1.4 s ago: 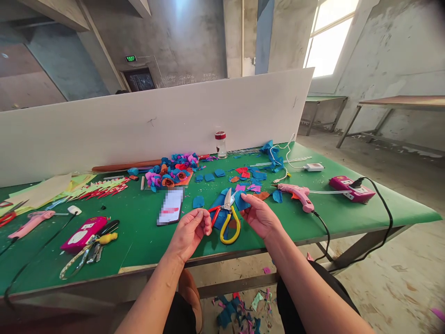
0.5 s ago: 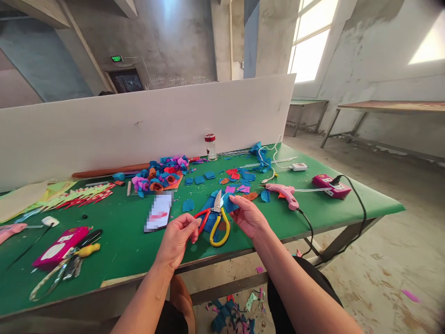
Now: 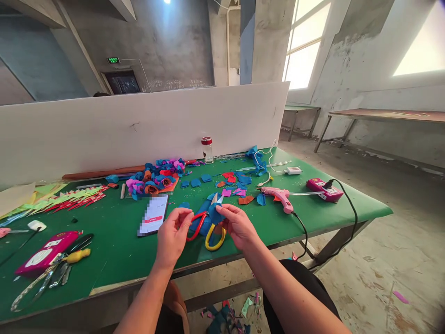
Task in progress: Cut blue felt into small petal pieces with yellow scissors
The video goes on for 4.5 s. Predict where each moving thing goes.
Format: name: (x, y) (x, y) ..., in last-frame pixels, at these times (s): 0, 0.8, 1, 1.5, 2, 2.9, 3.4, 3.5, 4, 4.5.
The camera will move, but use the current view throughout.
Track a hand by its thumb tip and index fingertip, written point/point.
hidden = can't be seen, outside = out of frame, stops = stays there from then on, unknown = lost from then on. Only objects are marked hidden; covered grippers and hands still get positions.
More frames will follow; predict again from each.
scissors with yellow and red handles: (212, 212) (212, 212) (212, 212) (212, 212) (213, 216) (196, 223) (214, 228) stops
blue felt petal piece: (216, 214) (210, 219) (209, 220) (216, 215) (225, 208) (236, 197) (240, 195) (239, 196) (237, 199) (236, 200)
left hand: (195, 215)/(194, 214) (215, 219)/(213, 222) (214, 221)/(212, 223) (203, 220)/(202, 225) (211, 232)/(207, 220) (208, 232)/(206, 218) (200, 246)/(208, 219) (202, 246)/(209, 220) (203, 245)/(212, 223) (202, 248)/(214, 225)
right hand: (218, 206)/(218, 208) (213, 215)/(215, 216) (212, 214)/(210, 214) (217, 212)/(221, 215) (225, 204)/(231, 207) (238, 195)/(242, 197) (242, 192)/(244, 192) (241, 192)/(243, 192) (237, 195)/(239, 195) (236, 197)/(239, 197)

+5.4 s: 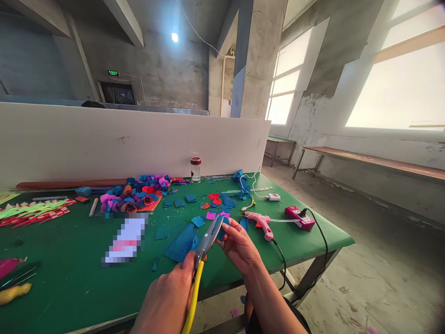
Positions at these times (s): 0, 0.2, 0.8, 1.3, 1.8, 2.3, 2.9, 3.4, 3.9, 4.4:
scissors with yellow and red handles: (199, 258) (199, 257) (199, 259) (199, 260) (194, 260) (197, 261) (197, 261) (198, 261) (158, 243) (172, 251)
blue felt petal piece: (223, 227) (223, 228) (223, 227) (223, 227) (219, 232) (220, 235) (219, 236) (219, 236) (206, 250) (197, 251)
left hand: (184, 282)/(197, 261) (182, 282)/(195, 262) (182, 282)/(194, 264) (186, 285)/(195, 270) (183, 283)/(193, 269) (179, 285)/(197, 261) (181, 284)/(195, 263) (180, 287)/(197, 262) (178, 248)/(174, 230) (192, 256)/(185, 239)
right hand: (223, 225)/(226, 224) (223, 225)/(226, 224) (224, 224)/(227, 224) (224, 226)/(228, 225) (222, 229)/(225, 229) (221, 232)/(225, 233) (221, 232)/(225, 233) (222, 232)/(225, 234) (210, 244)/(216, 244) (200, 246)/(206, 247)

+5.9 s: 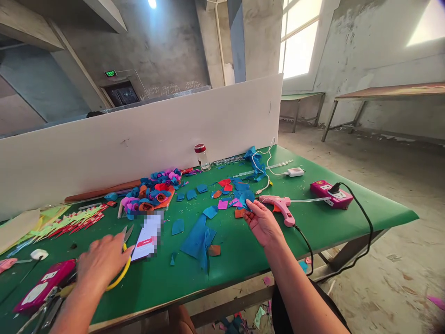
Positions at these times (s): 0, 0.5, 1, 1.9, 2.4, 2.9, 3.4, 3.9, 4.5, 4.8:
blue felt petal piece: (247, 199) (240, 205) (240, 204) (233, 209) (223, 204) (201, 188) stops
small blue felt square: (210, 212) (211, 209) (190, 193) (223, 196) (226, 202) (204, 186) hidden hidden hidden hidden
large blue felt sheet: (199, 241) (199, 241) (199, 241) (199, 241) (199, 241) (199, 241) (204, 232) (198, 252) (229, 319) (208, 316)
left hand: (135, 243)/(132, 242) (210, 202)/(207, 200) (188, 188)/(184, 188) (224, 194)/(215, 194) (226, 200)/(219, 198) (206, 177)/(202, 175) (198, 252)/(208, 242) (193, 264)/(203, 256) (210, 326)/(213, 318) (203, 316)/(205, 295)
right hand: (247, 200)/(252, 202) (242, 203)/(244, 206) (245, 202)/(247, 207) (243, 201)/(238, 209) (240, 203)/(233, 205) (246, 199)/(241, 202) (297, 186)/(292, 190) (247, 265)/(238, 267) outside/(233, 313) outside/(231, 329)

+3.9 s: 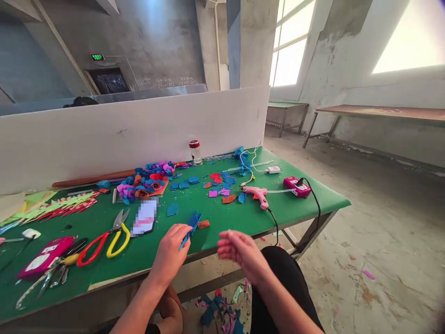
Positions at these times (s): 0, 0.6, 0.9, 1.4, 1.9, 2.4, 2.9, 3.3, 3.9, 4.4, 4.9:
large blue felt sheet: (190, 227) (213, 271) (197, 271) (179, 283) (177, 284) (192, 288) (193, 308) (198, 302) (187, 284) (180, 217) (174, 218)
left hand: (186, 235)/(194, 229) (199, 272)/(201, 271) (194, 268)/(195, 259) (174, 278)/(180, 270) (173, 277)/(178, 269) (187, 283)/(191, 276) (190, 299)/(195, 293) (178, 284)/(181, 281) (181, 272)/(183, 273) (181, 204)/(180, 205) (176, 206)/(174, 209)
right hand: (228, 230)/(221, 235) (211, 276)/(215, 268) (209, 282)/(214, 278) (217, 221)/(214, 222) (210, 221)/(208, 224) (203, 281)/(203, 272) (204, 281)/(204, 276) (199, 291)/(205, 296) (206, 274)/(214, 274) (214, 249)/(215, 246) unknown

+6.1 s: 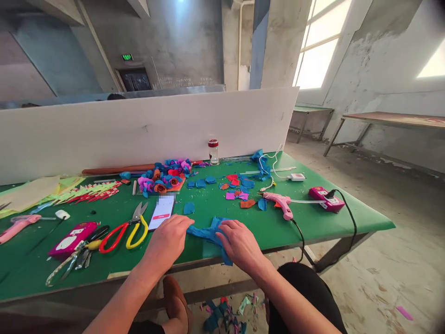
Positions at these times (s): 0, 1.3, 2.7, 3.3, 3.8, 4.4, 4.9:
left hand: (182, 228)/(196, 224) (201, 184)/(200, 184) (201, 184)/(200, 182) (194, 182)/(192, 180) (195, 180)/(193, 178) (192, 182)/(188, 181) (190, 180)/(187, 179)
right hand: (216, 237)/(214, 232) (258, 190)/(253, 195) (250, 193)/(245, 198) stops

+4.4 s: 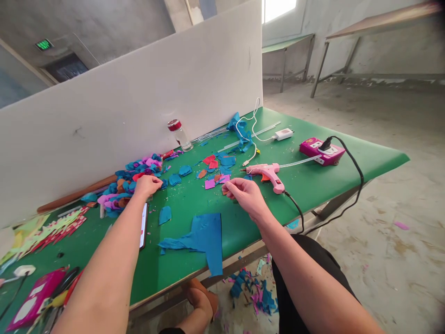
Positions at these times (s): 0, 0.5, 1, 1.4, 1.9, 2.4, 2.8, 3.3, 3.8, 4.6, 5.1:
small blue felt piece: (165, 184) (165, 184) (165, 184) (165, 184) (165, 184) (165, 184) (160, 182) (152, 185) (187, 227) (191, 310) (193, 313)
left hand: (164, 184)/(160, 183) (161, 182)/(157, 182) (160, 179)/(157, 181) (165, 184)/(162, 182) (166, 182)/(163, 181) (164, 180)/(161, 180) (159, 179)/(158, 180) (152, 179)/(152, 181) (184, 223)/(184, 222) (176, 298)/(182, 287) (189, 317)/(194, 317)
right hand: (225, 182)/(224, 190) (225, 182)/(224, 190) (225, 183)/(223, 190) (225, 184)/(223, 190) (225, 184)/(223, 191) (225, 184)/(224, 191) (225, 183)/(223, 191) (225, 185)/(223, 192) (193, 215)/(196, 218) (192, 297)/(208, 288) (193, 305)/(205, 291)

